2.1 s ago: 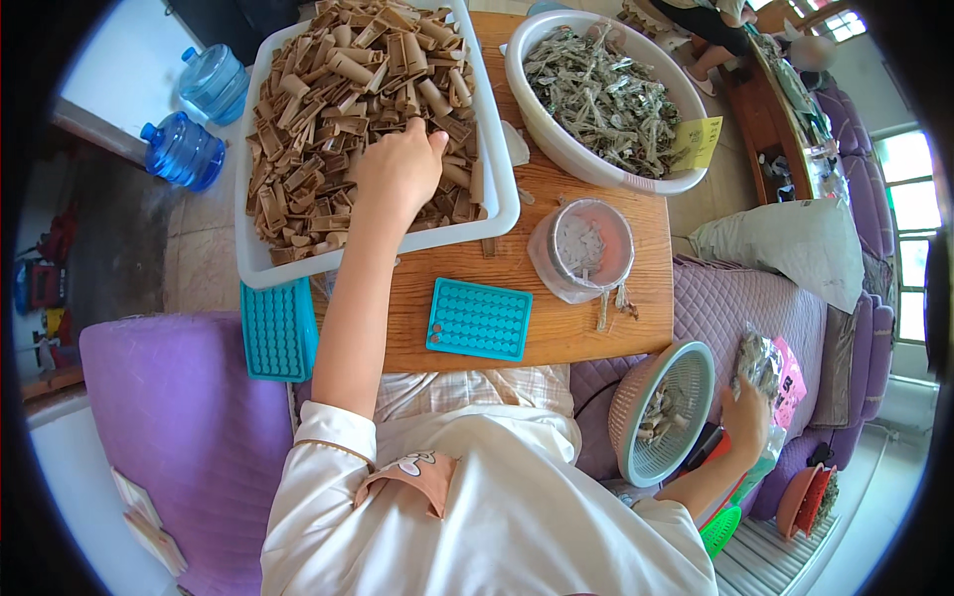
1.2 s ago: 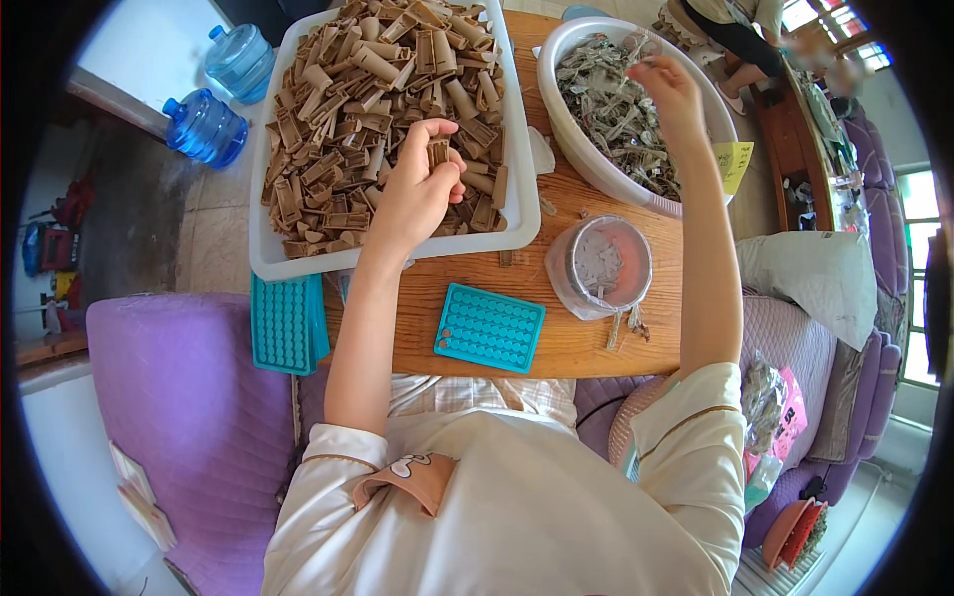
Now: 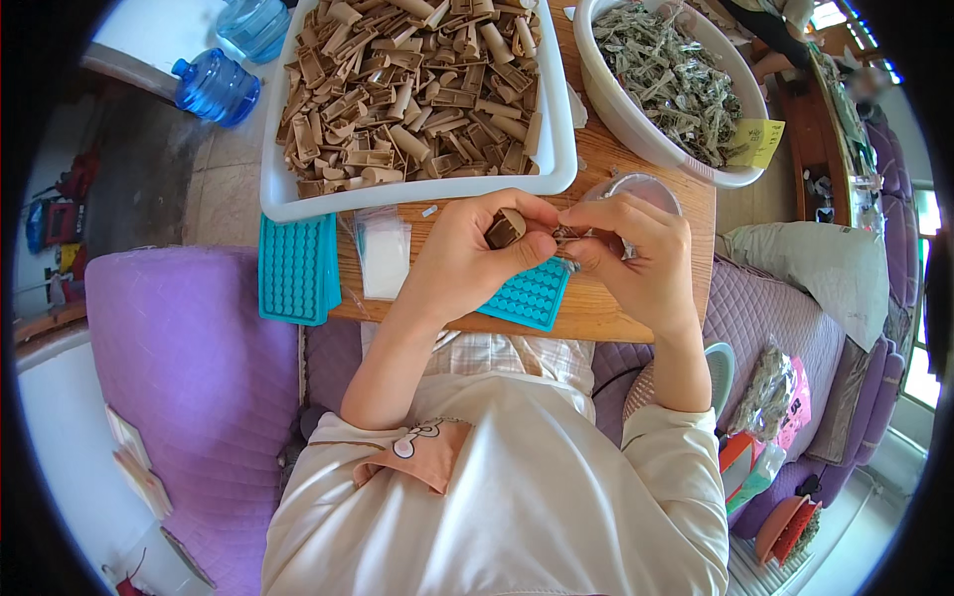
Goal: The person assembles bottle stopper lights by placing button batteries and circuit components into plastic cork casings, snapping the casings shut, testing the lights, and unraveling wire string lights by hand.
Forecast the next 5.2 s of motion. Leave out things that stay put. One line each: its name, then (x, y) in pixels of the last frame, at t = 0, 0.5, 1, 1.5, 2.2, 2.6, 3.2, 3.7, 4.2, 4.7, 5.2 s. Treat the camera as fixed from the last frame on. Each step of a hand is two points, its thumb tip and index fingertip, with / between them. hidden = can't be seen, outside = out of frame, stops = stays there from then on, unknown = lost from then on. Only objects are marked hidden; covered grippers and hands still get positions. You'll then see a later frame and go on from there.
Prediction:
brown plastic cork casing half: (504, 228) (488, 239) (489, 227) (502, 244) (481, 240) (466, 233) (441, 256) (416, 247) (393, 287) (414, 293) (416, 298)
bundle of silver wire string lights: (568, 238) (560, 241) (553, 240) (525, 272) (503, 295) (491, 305) hidden hidden hidden hidden hidden
left hand: (553, 245)/(552, 218) (551, 256)/(535, 230) (475, 216)/(512, 184) (512, 276)/(511, 209) (484, 247)/(489, 193) (453, 229)/(466, 189) (414, 252)/(442, 208) (422, 264)/(413, 211) (383, 284)/(391, 249) (413, 290)/(418, 262) (412, 292)/(423, 268)
right hand: (579, 244)/(575, 218) (563, 255)/(573, 225) (554, 245)/(569, 224) (530, 268)/(549, 261) (519, 264)/(519, 240) (510, 257)/(526, 228) (489, 285)/(482, 225) (440, 259)/(439, 215) (477, 281)/(470, 267) (430, 295)/(428, 284) (468, 290)/(464, 277)

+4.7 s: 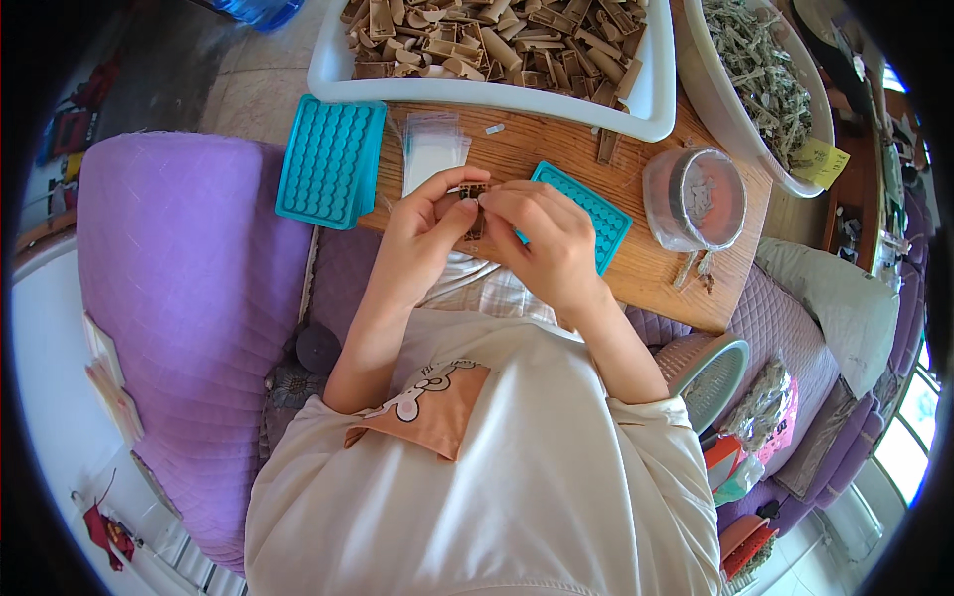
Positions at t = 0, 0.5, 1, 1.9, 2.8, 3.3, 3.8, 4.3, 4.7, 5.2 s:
brown plastic cork casing half: (473, 210) (472, 217) (482, 224) (329, 407) (429, 296) (499, 257) (530, 260) (531, 258) (534, 268) (443, 220)
bundle of silver wire string lights: hidden hidden hidden (387, 349) (469, 274) (478, 257) (486, 243) (492, 232) (494, 241) (469, 255)
empty teal battery tray: (578, 216) (578, 216) (567, 215) (430, 204) (289, 142) stops
silver button battery: (481, 200) (472, 209) (483, 211) hidden (431, 288) (505, 247) hidden hidden hidden hidden
silver button battery: (508, 222) (497, 218) (486, 215) hidden (429, 294) (504, 253) hidden hidden hidden hidden
left hand: (474, 206)/(483, 177) (470, 209)/(485, 185) (478, 215)/(496, 195) (318, 396)/(347, 388) (414, 293)/(454, 272) (492, 243)/(519, 228) (529, 256)/(549, 234) (534, 271)/(542, 241) (536, 286)/(539, 254) (455, 231)/(465, 206)
right hand: (494, 215)/(499, 201) (524, 222)/(525, 206) (519, 234)/(522, 197) (447, 232)/(453, 161) (470, 178)/(479, 136) (629, 225)/(628, 211) (561, 251)/(579, 246) (555, 269)/(560, 260) (555, 263)/(546, 226) (485, 105)/(484, 81)

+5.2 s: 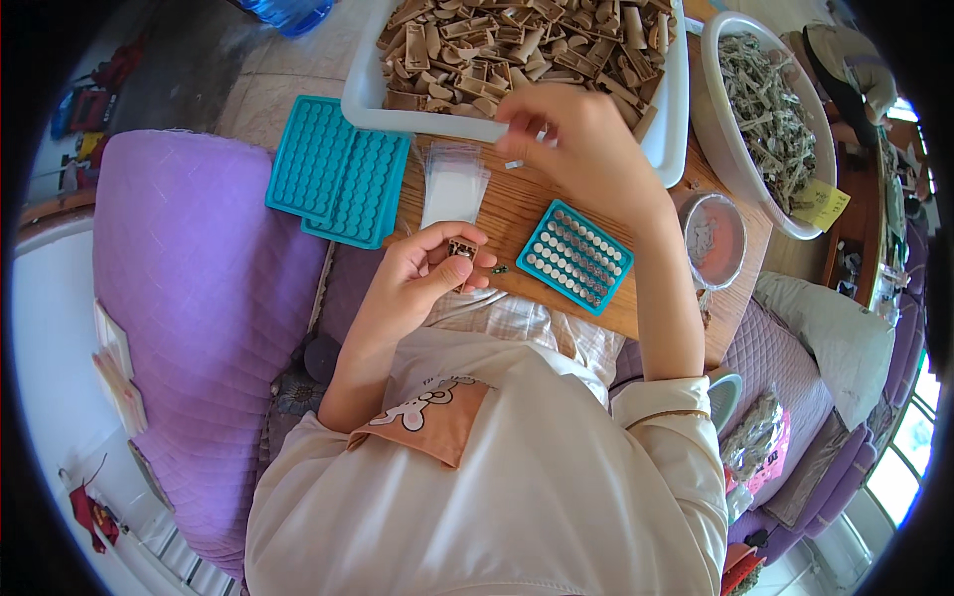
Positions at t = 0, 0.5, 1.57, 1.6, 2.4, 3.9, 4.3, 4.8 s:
brown plastic cork casing half: (462, 252) (503, 260) (527, 201) (527, 203) (550, 230) (506, 206) (552, 218) (571, 245)
brown plastic cork casing cover half: hidden hidden (548, 211) (548, 212) (550, 218) (506, 206) (552, 218) (578, 246)
bundle of silver wire string lights: (484, 286) hidden hidden hidden (517, 175) (548, 220) (562, 274) (601, 265)
left hand: (473, 263)/(483, 240) (507, 268)/(519, 249) (514, 204)/(525, 166) (519, 205)/(527, 166) (566, 238)/(563, 199) (472, 186)/(514, 162) (518, 185)/(567, 189) (541, 217)/(580, 212)
right hand: (509, 147)/(510, 123) (426, 39)/(411, 23) (544, 235)/(565, 199) (543, 237)/(565, 201) (529, 252)/(539, 238) (730, 220)/(723, 216) (702, 205)/(702, 202) (618, 230)/(626, 223)

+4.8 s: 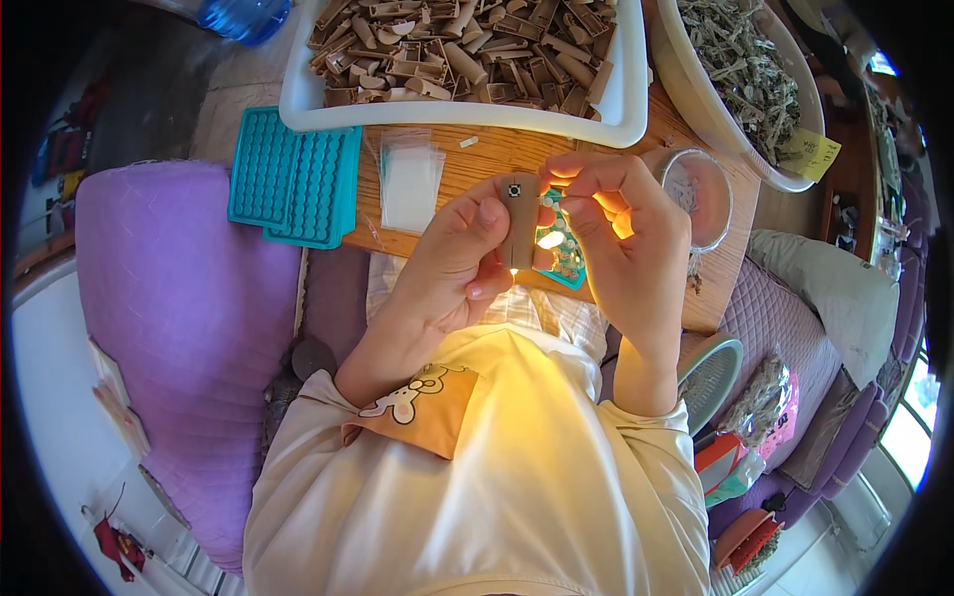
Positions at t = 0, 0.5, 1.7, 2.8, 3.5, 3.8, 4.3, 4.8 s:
brown plastic cork casing half: (517, 221) (523, 226) (544, 230) (555, 293) (599, 289) (618, 286) hidden hidden
brown plastic cork casing cover half: (525, 221) (529, 226) (550, 231) (558, 292) (600, 288) (618, 286) hidden hidden
bundle of silver wire string lights: (553, 238) (555, 252) hidden (590, 206) (565, 244) (602, 241) (590, 225) (588, 219)
left hand: (475, 195)/(528, 184) (501, 196)/(532, 199) (525, 195)/(553, 201) (574, 318)/(586, 249) (547, 244)/(567, 221) (569, 245)/(563, 218) (542, 221)/(524, 192) (532, 214)/(513, 178)
right hand: (567, 198)/(575, 189) (554, 211)/(562, 198) (577, 206)/(581, 194) (540, 314)/(522, 290) (587, 332)/(560, 323) (588, 278)/(592, 233) (602, 262)/(585, 237) (579, 268)/(590, 213)

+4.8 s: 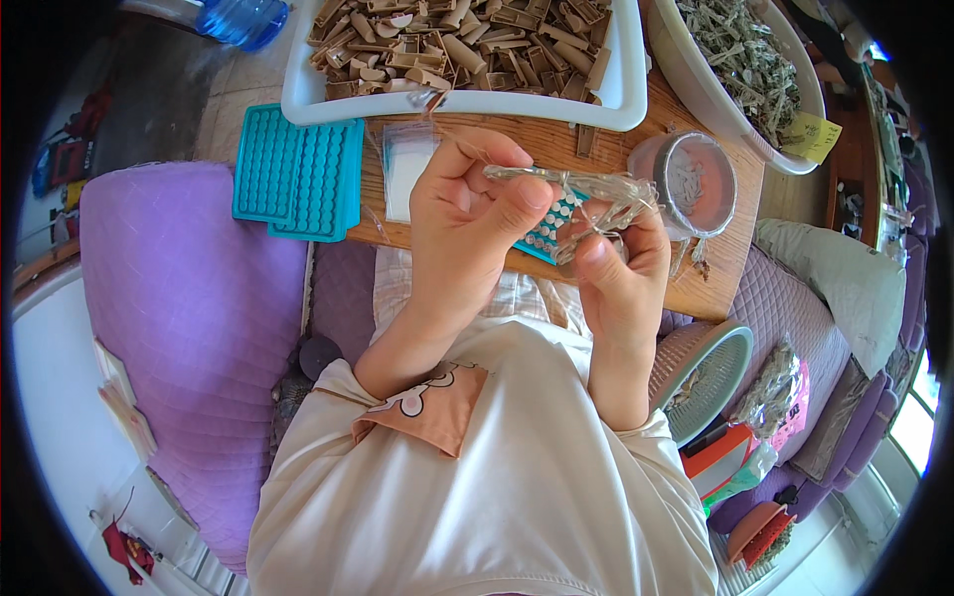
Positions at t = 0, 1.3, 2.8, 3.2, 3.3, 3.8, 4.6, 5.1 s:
brown plastic cork casing half: hidden (606, 239) (597, 295) (621, 266) (624, 262) (649, 229) (593, 235) (592, 223)
brown plastic cork casing cover half: hidden (607, 239) (597, 295) (621, 266) (624, 262) (649, 229) (595, 235) (593, 223)
bundle of silver wire string lights: (593, 197) (572, 181) (659, 199) (623, 160) (622, 160) (615, 168) (537, 166) (544, 167)
left hand: (537, 190)/(517, 157) (544, 190)/(535, 131) (514, 187)/(514, 164) (504, 206)/(493, 177) (514, 228)/(504, 189) (497, 242)/(495, 193) (530, 197)/(519, 176) (529, 183)/(525, 155)
right hand: (587, 246)/(595, 193) (557, 232)/(585, 172) (665, 239)/(643, 150) (648, 201)/(640, 148) (643, 198)/(640, 147) (621, 207)/(644, 160) (551, 237)/(591, 159) (539, 213)/(579, 157)

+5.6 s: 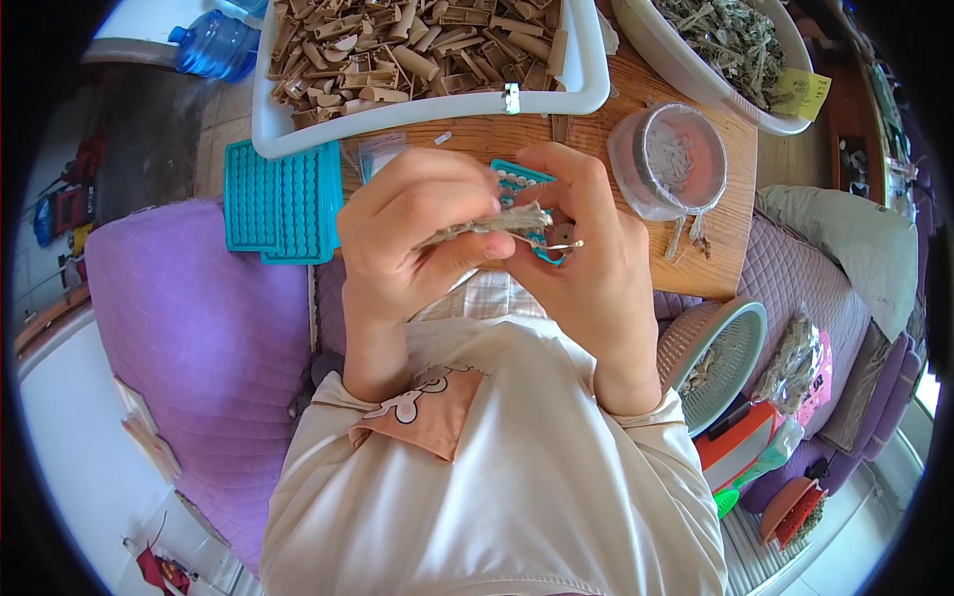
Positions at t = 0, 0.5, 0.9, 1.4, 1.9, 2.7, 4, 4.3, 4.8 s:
brown plastic cork casing half: (560, 235) (555, 233) (592, 240) (624, 219) (608, 215) (602, 219) (560, 239) (567, 242) (585, 217)
brown plastic cork casing cover half: (560, 235) (555, 233) (592, 240) (624, 219) (608, 215) (602, 219) (560, 239) (567, 242) (585, 217)
bundle of silver wire string lights: (499, 223) (471, 159) (478, 204) (489, 206) (509, 244) (519, 151) (518, 162) (526, 164) (541, 146)
left hand: (527, 256)/(501, 207) (474, 147)/(457, 138) (449, 147)/(450, 130) (439, 195)/(420, 131) (487, 245)/(432, 179) (569, 226)/(554, 175) (522, 188)/(523, 188) (532, 194)/(524, 187) (549, 212)/(531, 190)
right hand: (515, 240)/(535, 160) (504, 241)/(534, 164) (530, 230)/(546, 179) (589, 190)/(602, 175) (572, 196)/(581, 185) (562, 197)/(577, 175) (592, 180)/(592, 161) (606, 182)/(600, 162) (608, 157)/(612, 146)

